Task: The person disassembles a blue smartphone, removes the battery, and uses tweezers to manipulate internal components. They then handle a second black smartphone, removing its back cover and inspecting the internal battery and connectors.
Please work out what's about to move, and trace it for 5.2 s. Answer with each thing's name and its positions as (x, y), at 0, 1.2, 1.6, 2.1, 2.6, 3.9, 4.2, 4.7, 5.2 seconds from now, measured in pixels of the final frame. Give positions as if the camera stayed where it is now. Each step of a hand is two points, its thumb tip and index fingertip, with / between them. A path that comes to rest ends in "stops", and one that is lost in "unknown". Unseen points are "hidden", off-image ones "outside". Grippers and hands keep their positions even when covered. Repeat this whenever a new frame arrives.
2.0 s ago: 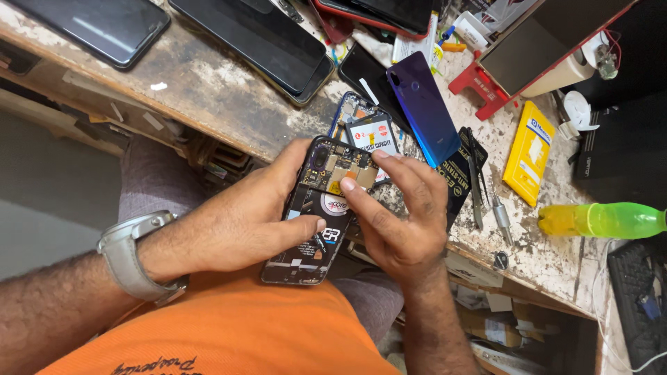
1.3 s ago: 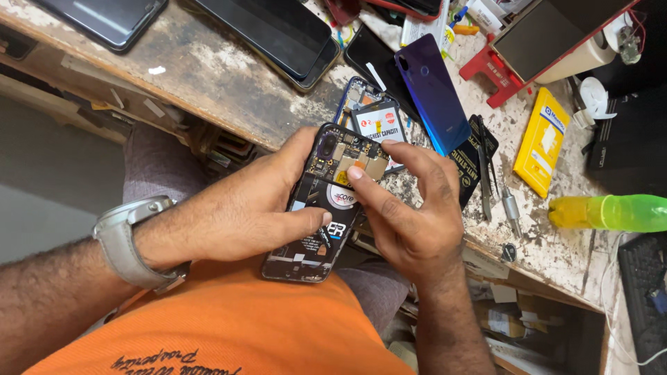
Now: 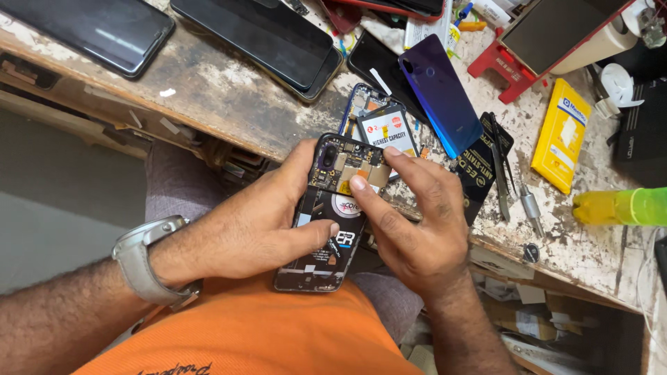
black smartphone with exposed back: (332, 214) (332, 212) (314, 219) (308, 224) (309, 228) (321, 224) stops
left hand: (336, 231)/(348, 153) (331, 230)/(342, 151) (323, 236)/(336, 154) (321, 237)/(326, 176) (321, 192)/(343, 193) (331, 213)/(348, 193) (326, 203)/(341, 194) (335, 201)/(334, 185) (336, 199)/(330, 181)
right hand: (363, 204)/(355, 182) (364, 201)/(357, 181) (356, 212)/(334, 185) (355, 222)/(328, 187) (352, 228)/(332, 192) (355, 207)/(364, 165) (371, 208)/(368, 167) (372, 198)/(364, 183) (361, 200)/(363, 190)

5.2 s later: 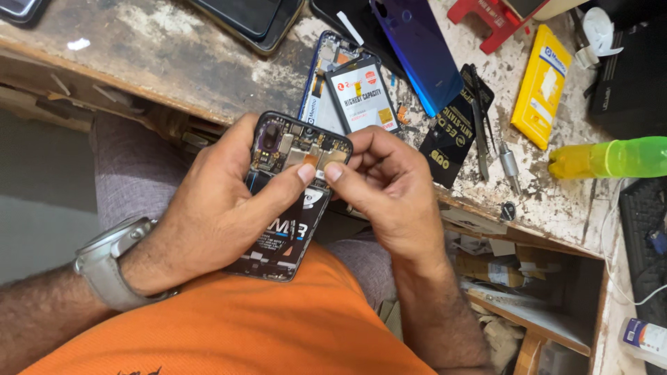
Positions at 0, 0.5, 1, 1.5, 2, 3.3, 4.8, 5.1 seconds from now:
black smartphone with exposed back: (289, 197) (284, 202) (295, 202) (296, 206) (296, 201) (301, 186) (302, 195) (301, 194)
left hand: (304, 172)/(296, 152) (301, 171)/(298, 155) (297, 194)/(313, 156) (282, 195)/(317, 157) (279, 194)/(311, 154) (286, 167)/(306, 136) (283, 196)/(309, 153) (280, 186)/(308, 153)
right hand: (333, 171)/(334, 160) (353, 154)/(334, 157) (360, 149)/(344, 154) (358, 160)/(349, 144) (309, 211)/(328, 203) (347, 204)/(351, 196) (328, 191)/(356, 154) (328, 192)/(356, 155)

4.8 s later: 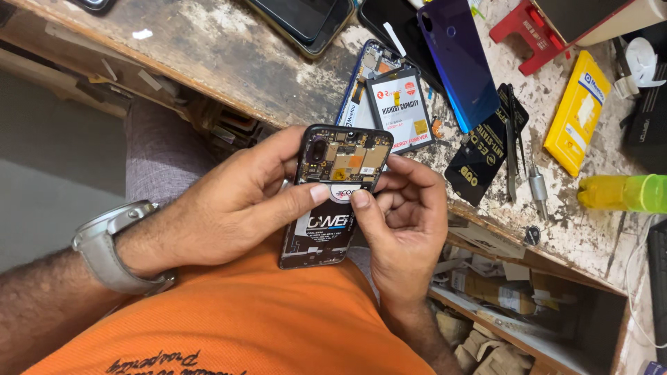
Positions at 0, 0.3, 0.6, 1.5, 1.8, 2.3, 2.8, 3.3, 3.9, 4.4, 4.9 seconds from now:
left hand: (320, 195)/(348, 155) (318, 184)/(347, 155) (315, 178)/(347, 146) (313, 180)/(347, 144) (311, 175)/(343, 147) (313, 170)/(342, 139) (319, 180)/(350, 148) (320, 190)/(350, 159) (313, 180)/(347, 153) (311, 181)/(344, 150) (324, 188)/(346, 146)
right hand: (359, 194)/(391, 160) (359, 195)/(390, 161) (358, 194)/(390, 160) (360, 194)/(391, 162) (358, 194)/(390, 162) (308, 221)/(325, 210) (338, 197)/(351, 193) (335, 202)/(350, 199) (331, 205)/(346, 200) (330, 205)/(346, 200) (334, 199)/(371, 173)

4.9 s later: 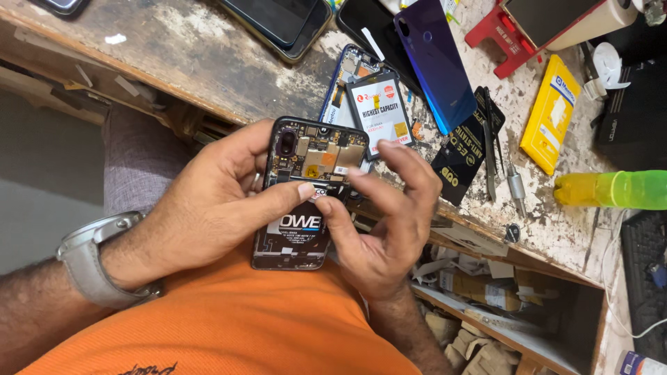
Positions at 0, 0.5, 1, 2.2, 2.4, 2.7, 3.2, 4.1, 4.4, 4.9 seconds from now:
black smartphone with exposed back: (307, 194) (310, 194) (312, 193) (321, 191) (321, 190) (317, 189) (317, 189) (316, 191) (320, 189) (336, 171)
left hand: (305, 190)/(326, 147) (307, 187)/(323, 154) (311, 191)/(326, 150) (318, 192)/(330, 142) (318, 191)/(329, 144) (313, 183)/(325, 145) (313, 185)/(325, 147) (316, 187)/(325, 150) (317, 188)/(327, 147) (331, 139)/(355, 82)
right hand: (317, 200)/(352, 173) (334, 189)/(376, 149) (339, 180)/(379, 145) (346, 175)/(388, 130) (345, 173)/(388, 132) (347, 180)/(384, 127) (352, 174)/(382, 130) (354, 174)/(364, 148) (353, 172)/(370, 147) (369, 173)/(382, 137)

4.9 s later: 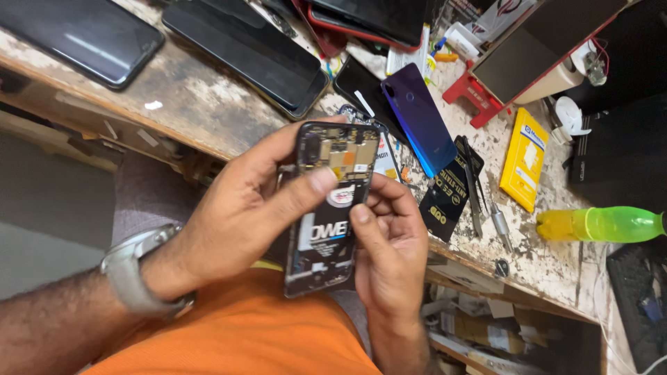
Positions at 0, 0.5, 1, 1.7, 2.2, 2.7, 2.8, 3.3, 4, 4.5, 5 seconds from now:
black smartphone with exposed back: (330, 206) (354, 213) (405, 103) (439, 51) (430, 54) (426, 55) (425, 55) stops
left hand: (325, 180)/(343, 135) (332, 172)/(347, 151) (448, 63)/(418, 51) (517, 15)/outside (514, 10)/(459, 7) (505, 16)/(463, 6) (503, 19)/(461, 9) (498, 20)/(456, 9) (497, 21)/(455, 10) (494, 23)/(452, 13) (492, 26)/(447, 15)
right hand: (359, 208)/(368, 177) (372, 193)/(353, 161) (455, 105)/(393, 75) (499, 36)/(423, 8) (471, 50)/(396, 36) (468, 51)/(392, 38) (468, 51)/(386, 45) (466, 54)/(386, 46) (462, 55)/(389, 41) (462, 55)/(393, 39) (460, 55)/(395, 36)

